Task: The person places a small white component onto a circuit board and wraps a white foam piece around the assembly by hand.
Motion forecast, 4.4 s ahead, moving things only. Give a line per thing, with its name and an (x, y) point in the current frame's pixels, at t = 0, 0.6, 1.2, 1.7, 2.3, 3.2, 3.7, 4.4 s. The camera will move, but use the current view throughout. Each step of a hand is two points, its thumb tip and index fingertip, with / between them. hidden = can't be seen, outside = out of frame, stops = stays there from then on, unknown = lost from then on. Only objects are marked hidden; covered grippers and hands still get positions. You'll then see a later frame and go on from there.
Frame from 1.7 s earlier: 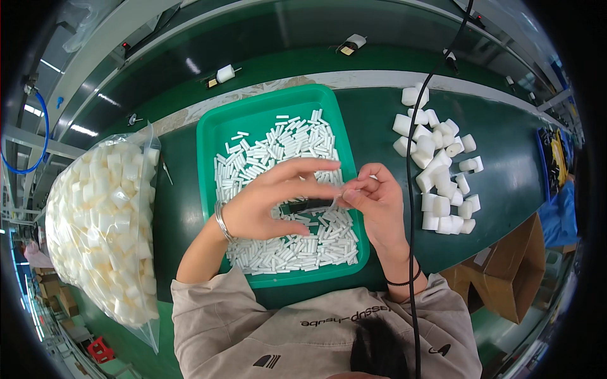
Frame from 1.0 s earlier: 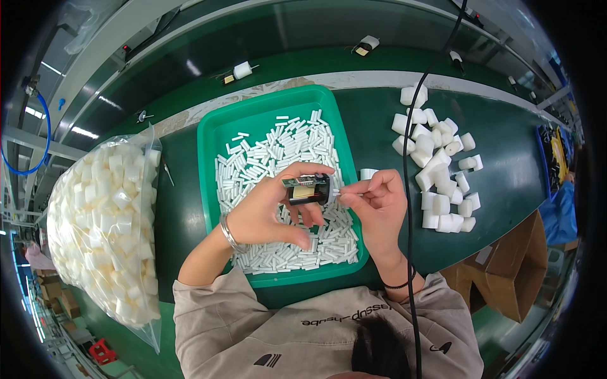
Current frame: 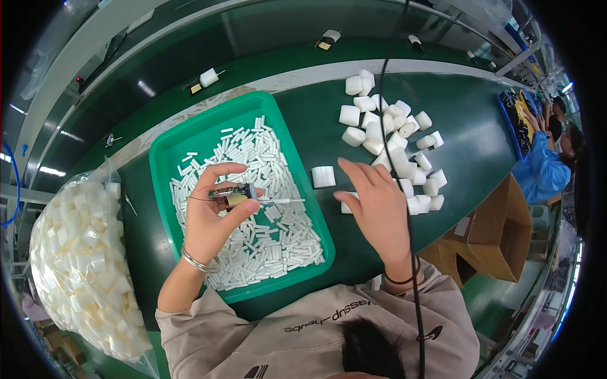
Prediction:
circuit board assembly with battery: (235, 195) (236, 197) (233, 208) (243, 217) (106, 132) (102, 149) stops
circuit board assembly with battery: (111, 140) (111, 140) (111, 140) (111, 140) (111, 140) (135, 97) (213, 189) (221, 194)
white foam piece: (349, 203) (295, 183) (279, 200) (282, 215) (110, 120) (102, 137) stops
small white tube: hidden hidden hidden hidden hidden (265, 210) (312, 176) (313, 183)
left hand: (258, 204)/(246, 172) (261, 208)/(250, 185) (267, 220)/(254, 193) (279, 231)/(272, 200) (108, 126)/(104, 129) (166, 103)/(153, 97) (250, 205)/(228, 177) (255, 210)/(238, 183)
right hand: (343, 201)/(347, 168) (299, 197)/(293, 178) (287, 213)/(293, 190) (281, 230)/(306, 214) (267, 250)/(258, 222) (282, 222)/(276, 213) (318, 180)/(314, 164) (317, 187)/(315, 169)

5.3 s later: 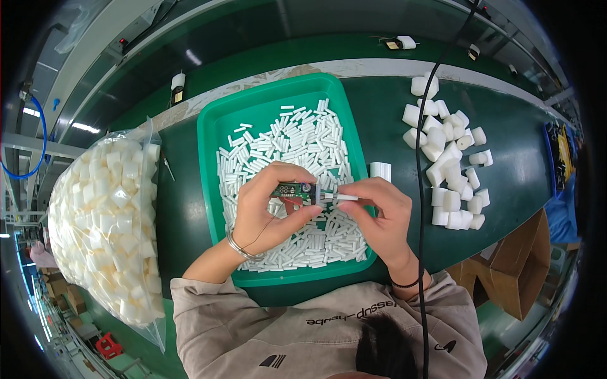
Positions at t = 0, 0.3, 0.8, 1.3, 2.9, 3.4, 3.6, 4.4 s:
circuit board assembly with battery: (296, 193) (301, 201) (301, 184) (288, 181) (291, 210) (298, 207) (290, 201) hidden
white foam piece: (380, 172) (380, 172) (386, 166) (392, 159) (337, 207) (332, 203) (324, 203) hidden
small white tube: (347, 197) (334, 203) (337, 196) (330, 183) hidden hidden hidden hidden
left hand: (317, 208)/(308, 178) (320, 217)/(313, 189) (317, 205)/(301, 154) (309, 198)/(293, 169) (318, 224)/(307, 194) (325, 219)/(323, 191) (309, 204)/(310, 185) (152, 101)/(139, 96)
right hand: (345, 202)/(346, 192) (344, 207)/(348, 196) (359, 194)/(362, 161) (385, 168)/(395, 148) (337, 217)/(347, 195) (331, 218)/(347, 197) (326, 222)/(342, 196) (321, 232)/(320, 217)

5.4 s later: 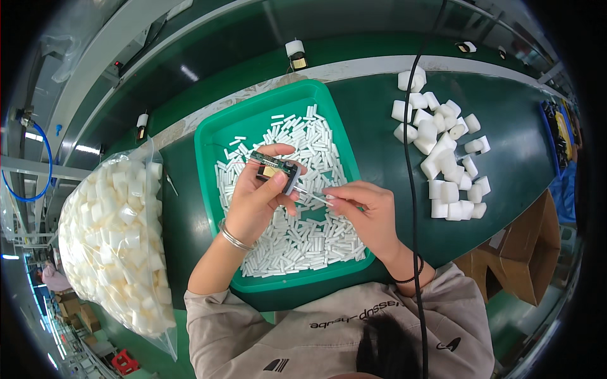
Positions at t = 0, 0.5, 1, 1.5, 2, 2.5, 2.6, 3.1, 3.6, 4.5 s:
circuit board assembly with battery: (276, 171) (267, 171) (270, 172) (283, 183) (294, 203) (300, 200) (300, 199) (277, 175) (267, 176) (290, 202)
white foam piece: (405, 134) (405, 134) (405, 134) (405, 134) (405, 134) (405, 134) (405, 134) (399, 137) (335, 188) (336, 206)
small white tube: (330, 197) (331, 201) (334, 199) (333, 198) (326, 205) (323, 210) (322, 208) (305, 179) (310, 180) hidden
left hand: (282, 171)/(286, 148) (272, 169)/(280, 158) (276, 174)/(282, 161) (291, 188)/(293, 170) (319, 223)/(312, 189) (319, 225)/(311, 192) (318, 224)/(309, 190) (292, 192)/(274, 164) (289, 195)/(273, 167) (322, 222)/(313, 196)
right hand: (335, 205)/(330, 193) (334, 208)/(328, 195) (335, 208)/(331, 195) (335, 204)/(336, 194) (336, 212)/(338, 203) (340, 219)/(338, 209) (337, 217)/(337, 205) (400, 149)/(404, 127) (339, 200)/(345, 169) (330, 224)/(356, 208)

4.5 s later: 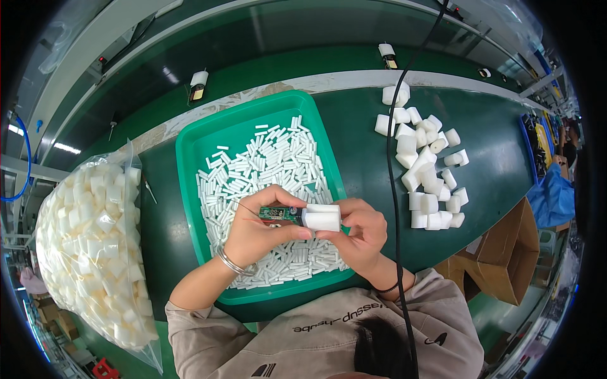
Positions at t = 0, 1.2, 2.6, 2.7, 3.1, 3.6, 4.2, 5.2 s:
circuit board assembly with battery: (282, 215) (266, 227) (175, 107) (143, 105) (141, 109) (138, 115) stops
circuit board assembly with battery: (113, 123) (113, 123) (113, 123) (113, 123) (113, 123) (188, 50) (274, 186) (297, 206)
white foam piece: (322, 218) (319, 229) (198, 94) (159, 95) (144, 106) stops
small white tube: hidden hidden hidden hidden hidden (302, 232) (329, 215) (321, 217)
left hand: (308, 234)/(300, 208) (301, 248)/(288, 218) (192, 105)/(175, 97) (154, 98)/(137, 104) (140, 107)/(114, 104) (191, 76)/(192, 79) (295, 205)/(284, 169) (314, 229)/(304, 182)
right hand: (316, 236)/(343, 220) (311, 247)/(311, 213) (312, 231)/(312, 198) (308, 234)/(306, 210) (310, 237)/(304, 222) (308, 232)/(311, 224) (333, 216)/(331, 205) (328, 223)/(331, 215)

